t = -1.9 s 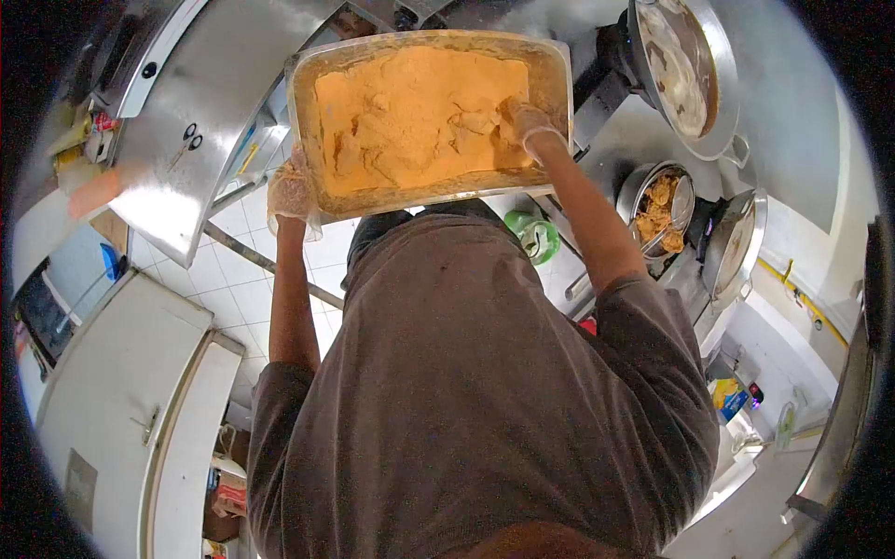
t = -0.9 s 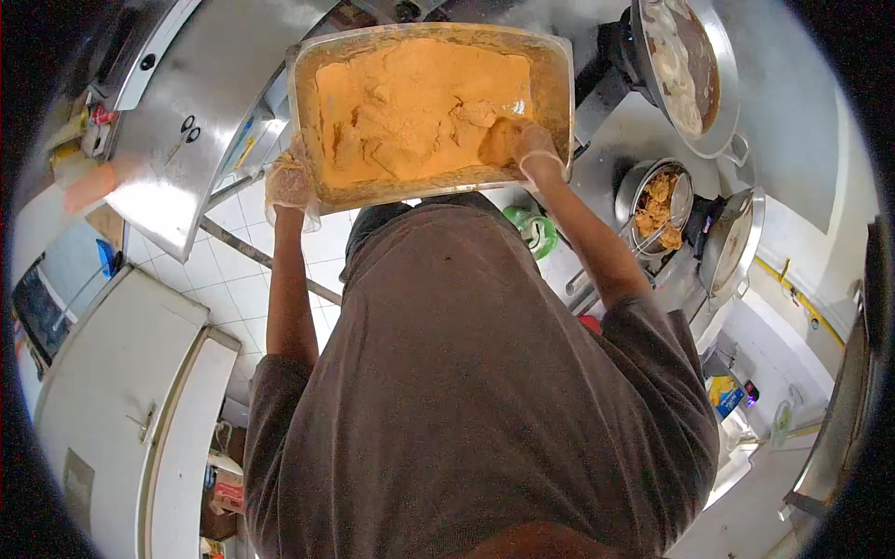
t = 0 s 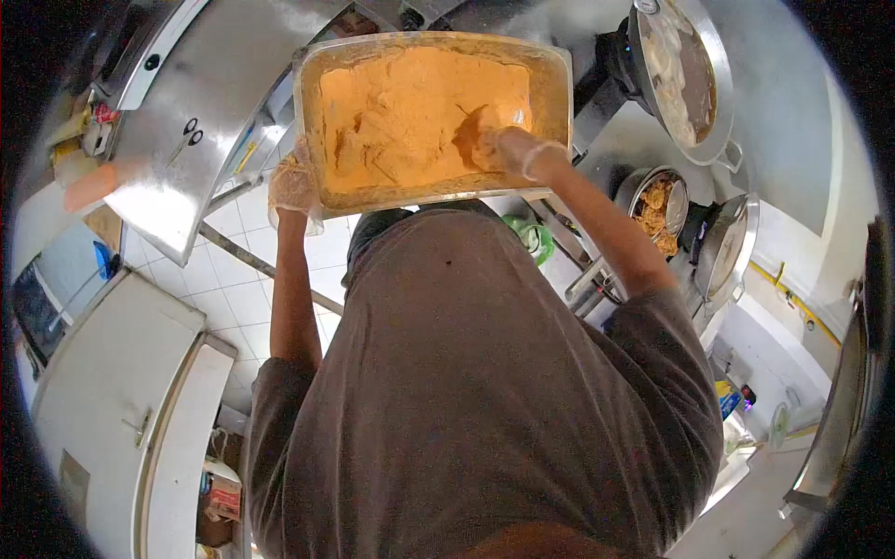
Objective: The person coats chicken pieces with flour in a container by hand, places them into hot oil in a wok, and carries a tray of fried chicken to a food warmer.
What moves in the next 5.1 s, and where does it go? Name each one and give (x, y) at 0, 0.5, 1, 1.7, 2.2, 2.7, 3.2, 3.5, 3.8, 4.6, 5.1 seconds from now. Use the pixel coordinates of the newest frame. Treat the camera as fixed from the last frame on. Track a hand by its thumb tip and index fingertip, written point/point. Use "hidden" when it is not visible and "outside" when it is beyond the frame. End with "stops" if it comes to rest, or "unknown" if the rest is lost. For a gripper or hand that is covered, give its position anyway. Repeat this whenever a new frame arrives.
flour-coated chicken piece: (485, 147) (545, 140) (710, 105) hidden hidden hidden hidden hidden hidden hidden hidden
flour-coated chicken piece: hidden hidden hidden hidden hidden hidden (394, 162) (439, 150) (448, 150) (528, 136) (706, 109)
right hand: (509, 151)/(493, 137) (569, 158)/(567, 136) (743, 132)/(739, 104) (577, 75)/(575, 65) (474, 138)/(480, 124) (480, 147)/(480, 126) (419, 168)/(405, 156) (452, 163)/(447, 159) (474, 162)/(463, 155) (547, 134)/(547, 125) (724, 117)/(725, 106)

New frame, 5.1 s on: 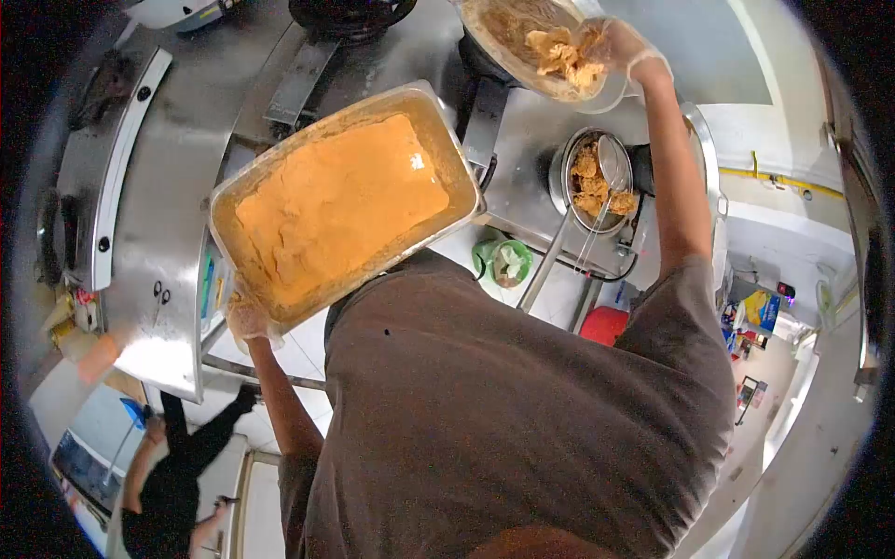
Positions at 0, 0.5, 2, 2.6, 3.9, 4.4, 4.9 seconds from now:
rectangular container of orange flour: (344, 204) (342, 203) (325, 209) (324, 206) (341, 194) stops
flour-coated chicken piece: hidden hidden (287, 239) (285, 241) (381, 188) (567, 50) hidden
right hand: (585, 51)/(581, 39) (579, 36)/(586, 33) (367, 235)/(353, 216) (296, 253)/(290, 246) (382, 225)/(390, 202) (583, 41)/(589, 30) (523, 19)/(525, 9)

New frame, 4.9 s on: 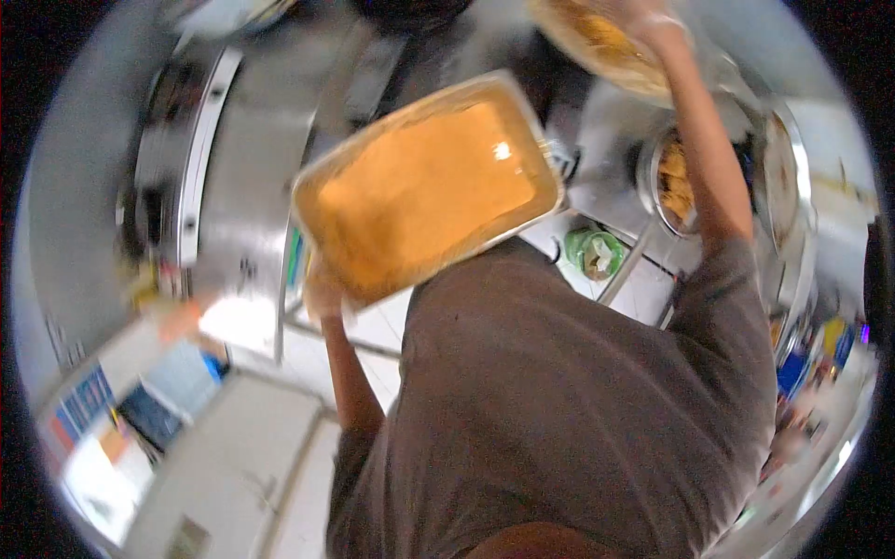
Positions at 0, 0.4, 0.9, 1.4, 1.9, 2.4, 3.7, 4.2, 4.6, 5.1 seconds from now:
rectangular container of orange flour: (425, 187) (420, 190) (405, 192) (390, 201) (388, 202) (391, 208) (398, 200) (407, 190) (414, 183) (426, 188)
flour-coated chicken piece: hidden hidden hidden hidden hidden (345, 182) (392, 228) (414, 196) (444, 190) (528, 115)
left hand: (330, 270)/(322, 253) (331, 266)/(318, 253) (333, 259)/(328, 255) (336, 257)/(329, 249) (337, 258)/(332, 253) (335, 255)/(334, 254) (340, 255)/(333, 247) (341, 253)/(333, 248) (333, 254)/(325, 244) (335, 257)/(324, 240)
right hand: (582, 7)/outside (416, 188)/(411, 176) (378, 208)/(379, 199) (387, 192)/(388, 184) (363, 178)/(366, 171) (342, 186)/(340, 179) (395, 220)/(383, 217) (431, 194)/(422, 178) (462, 186)/(458, 167) (552, 113)/(546, 94)

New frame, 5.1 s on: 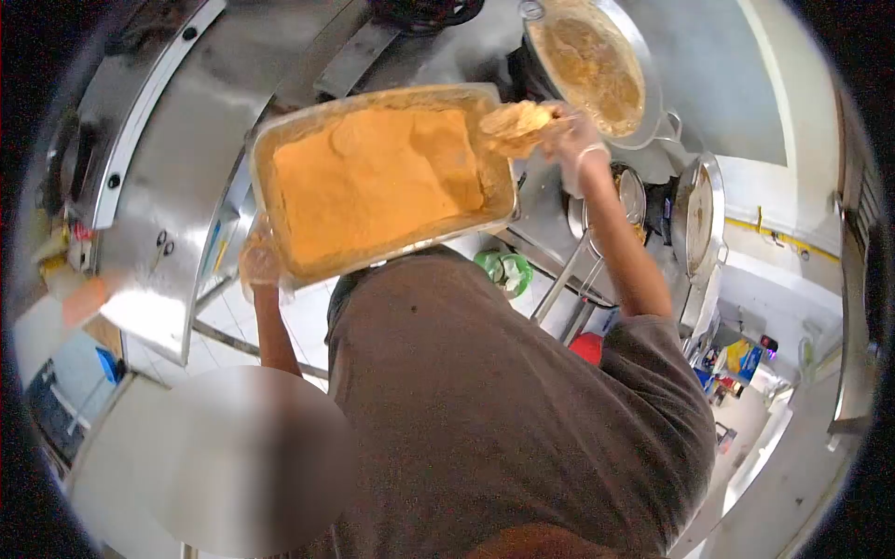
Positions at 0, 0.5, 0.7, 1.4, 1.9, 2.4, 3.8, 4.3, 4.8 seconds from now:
rectangular container of orange flour: (380, 180) (384, 178) (381, 182) (381, 179) (377, 177) (379, 176) (369, 181) (370, 175) (346, 189)
flour-coated chicken piece: (517, 126) (613, 40) (597, 32) hidden hidden hidden hidden hidden hidden
flour-coated chicken piece: (357, 137) (357, 137) (357, 137) (357, 137) (357, 137) (357, 137) (318, 156) (307, 168) (367, 160)
left hand: (270, 239)/(262, 218) (263, 247)/(254, 224) (260, 251)/(253, 222) (270, 240)/(257, 220) (273, 236)/(259, 210) (273, 235)/(263, 214) (272, 226)/(272, 233) stops
right hand: (540, 128)/(538, 112) (626, 38)/(626, 38) (607, 29)/(610, 28) (373, 152)/(389, 144) (353, 207)/(351, 187) (364, 175)/(374, 174) (326, 168)/(313, 155) (315, 185)/(309, 177) (361, 133)/(366, 131)

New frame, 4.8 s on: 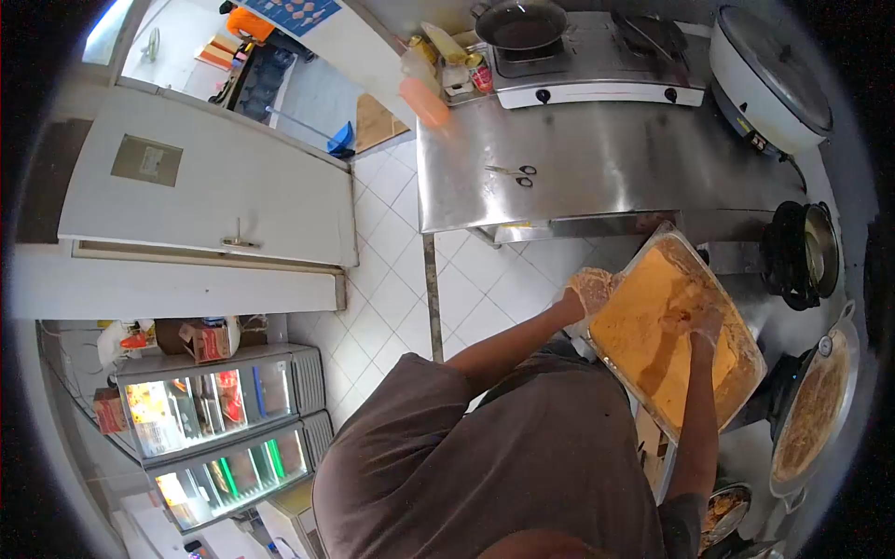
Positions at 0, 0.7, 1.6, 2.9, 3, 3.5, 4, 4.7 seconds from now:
flour-coated chicken piece: (677, 321) (681, 322) (758, 392) (816, 444) hidden hidden hidden hidden
left hand: (620, 283)/(610, 287) (619, 288)/(612, 287) (591, 283)/(603, 266) (594, 285)/(599, 269) (593, 284)/(599, 268) (583, 287)/(603, 269) (591, 289)/(599, 271) (596, 291)/(604, 275)
right hand: (695, 305)/(696, 306) (705, 327)/(706, 330) (775, 401)/(779, 390) (836, 433)/(837, 429) (838, 420)/(839, 415) (696, 332)/(716, 334) (645, 346)/(657, 328) (669, 368)/(685, 347)

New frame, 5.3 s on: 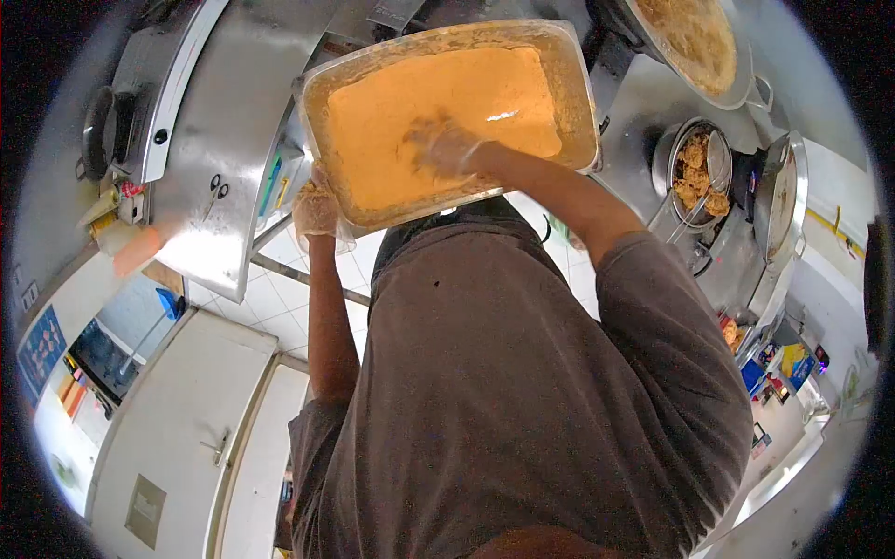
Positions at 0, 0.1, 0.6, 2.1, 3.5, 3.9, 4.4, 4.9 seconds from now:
rectangular container of orange flour: (447, 123) (446, 123) (446, 121) (278, 115) (233, 97) stops
left hand: (326, 171)/(319, 180) (327, 172)/(318, 175) (323, 185)/(309, 159) (219, 198)/(218, 194) (218, 95)/(218, 90) (229, 95)/(229, 96) (205, 151)/(201, 141) (179, 116)/(173, 113)
right hand: (434, 166)/(418, 163) (468, 136)/(451, 126) (480, 108)/(481, 107) outside/(433, 4) (224, 81)/(218, 87) (213, 80)/(207, 85) (217, 60)/(222, 60) (170, 122)/(172, 107)

